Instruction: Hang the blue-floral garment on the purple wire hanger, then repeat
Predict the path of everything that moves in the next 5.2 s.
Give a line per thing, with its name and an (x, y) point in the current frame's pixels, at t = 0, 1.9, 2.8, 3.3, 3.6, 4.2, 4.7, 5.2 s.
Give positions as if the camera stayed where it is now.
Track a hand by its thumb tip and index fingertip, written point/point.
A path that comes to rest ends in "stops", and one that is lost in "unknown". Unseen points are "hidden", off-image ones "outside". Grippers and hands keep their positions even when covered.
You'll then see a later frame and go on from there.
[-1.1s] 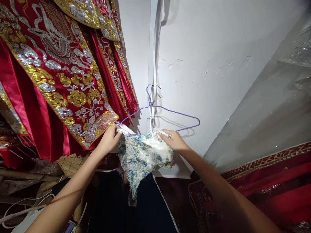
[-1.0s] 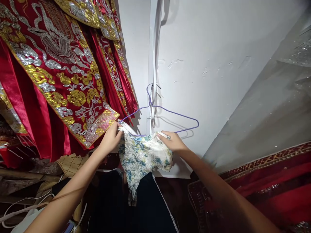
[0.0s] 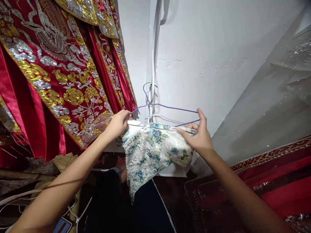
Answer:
blue floral garment: (151, 151) (138, 157) (142, 138) (140, 148) (139, 147) (135, 148) (135, 150) (137, 145)
purple wire hanger: (153, 115) (126, 116) (166, 110) (148, 121) stops
left hand: (128, 117)/(132, 119) (123, 116)/(126, 114) (114, 130)/(126, 128) (134, 168)/(131, 160) (138, 173)/(134, 163) (132, 174)/(127, 163) (118, 165)/(117, 164) (142, 168)/(145, 169)
right hand: (180, 129)/(199, 110) (125, 124)/(125, 124) (174, 131)/(181, 110) (155, 160)/(155, 146) (154, 167)/(151, 179) (151, 169)/(153, 181) (152, 164)/(156, 178) (145, 164)/(140, 174)

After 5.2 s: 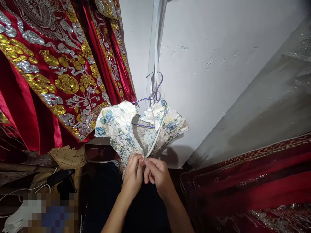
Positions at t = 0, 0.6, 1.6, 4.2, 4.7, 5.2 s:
blue floral garment: (138, 138) (142, 137) (147, 142) (158, 150) (161, 149) (157, 142)
purple wire hanger: (148, 113) (148, 113) (148, 113) (161, 110) (156, 110) (155, 110)
left hand: (142, 161)/(145, 162) (137, 145)/(140, 145) (118, 142)/(121, 146) (130, 114)/(136, 113) (131, 105)/(125, 113) (124, 107)/(123, 112)
right hand: (145, 157)/(141, 166) (155, 116)/(150, 123) (149, 159)/(148, 170) (192, 131)/(211, 113) (197, 111)/(196, 120) unknown

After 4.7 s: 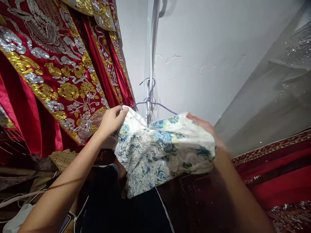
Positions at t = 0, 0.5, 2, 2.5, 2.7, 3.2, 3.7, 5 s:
blue floral garment: (156, 151) (153, 145) (125, 138) (139, 147) (131, 147) (129, 143) (133, 140) (127, 139)
purple wire hanger: (152, 114) (151, 113) (136, 104) (140, 115) (140, 116) (135, 115) stops
left hand: (128, 109)/(123, 117) (121, 111)/(120, 116) (111, 130)/(116, 128) (124, 158)/(123, 153) (129, 165)/(129, 160) (124, 170)/(115, 162) (138, 171)/(140, 168) (84, 123)/(87, 121)

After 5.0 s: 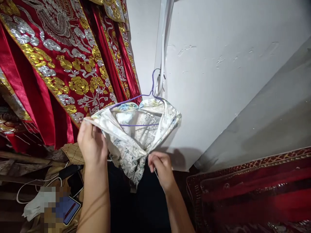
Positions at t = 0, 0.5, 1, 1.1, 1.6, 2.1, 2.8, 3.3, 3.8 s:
blue floral garment: (136, 136) (150, 149) (156, 154) (164, 156) (149, 165) (144, 152) (152, 144) (158, 142) (150, 140)
purple wire hanger: (147, 110) (147, 110) (147, 110) (147, 110) (147, 110) (147, 110) (154, 108) (153, 105) (152, 108)
left hand: (95, 119)/(97, 117) (126, 152)/(126, 153) (166, 173)/(171, 175) (161, 169)/(166, 161) (133, 163)/(128, 166) (121, 147)/(120, 148) (127, 109)/(131, 108) (119, 104)/(120, 103) (124, 108)/(127, 108)
right hand: (150, 156)/(149, 166) (154, 167)/(157, 182) unknown

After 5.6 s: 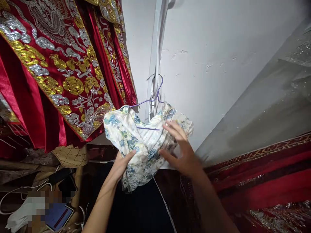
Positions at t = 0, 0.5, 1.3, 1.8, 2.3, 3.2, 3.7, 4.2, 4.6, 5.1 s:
blue floral garment: (145, 144) (142, 144) (142, 138) (142, 136) (141, 138) (146, 140) (144, 142) (139, 137) (147, 138) (153, 164)
left hand: (136, 150)/(132, 142) (136, 157)/(128, 150) (149, 167)/(150, 162) (147, 168)/(148, 168) (147, 168)/(147, 172) (152, 120)/(154, 120) (153, 122)/(154, 124) (111, 107)/(112, 106) (116, 137)/(119, 136) (142, 155)/(143, 157)
right hand: (161, 148)/(163, 129) (156, 158)/(158, 170) (151, 163)/(150, 174) (148, 162)/(146, 173) (156, 131)/(152, 137) (155, 123)/(153, 130) (153, 127)/(153, 136) (151, 145)/(150, 153) (154, 160)/(151, 170) (152, 162)/(151, 169)

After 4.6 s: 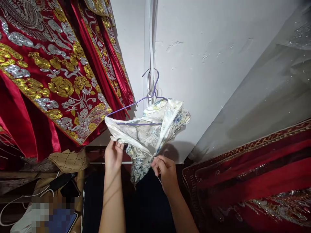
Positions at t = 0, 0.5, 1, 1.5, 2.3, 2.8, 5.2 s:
blue floral garment: (147, 136) (154, 162) (151, 162) (149, 170) (146, 151) (151, 150) (166, 142)
purple wire hanger: (148, 110) (148, 110) (148, 110) (148, 110) (148, 110) (167, 111) (167, 107)
left hand: (115, 137)/(117, 136) (142, 154)/(144, 156) (171, 178)/(176, 185) (143, 163)/(140, 167) (115, 141)/(118, 141) (119, 116)/(123, 113) unknown
right hand: (155, 158)/(152, 168) (154, 160)/(153, 167) (161, 153)/(152, 166) (153, 162)/(142, 146) (176, 132)/(172, 130) (179, 134)/(181, 138) (219, 123)/(212, 123)

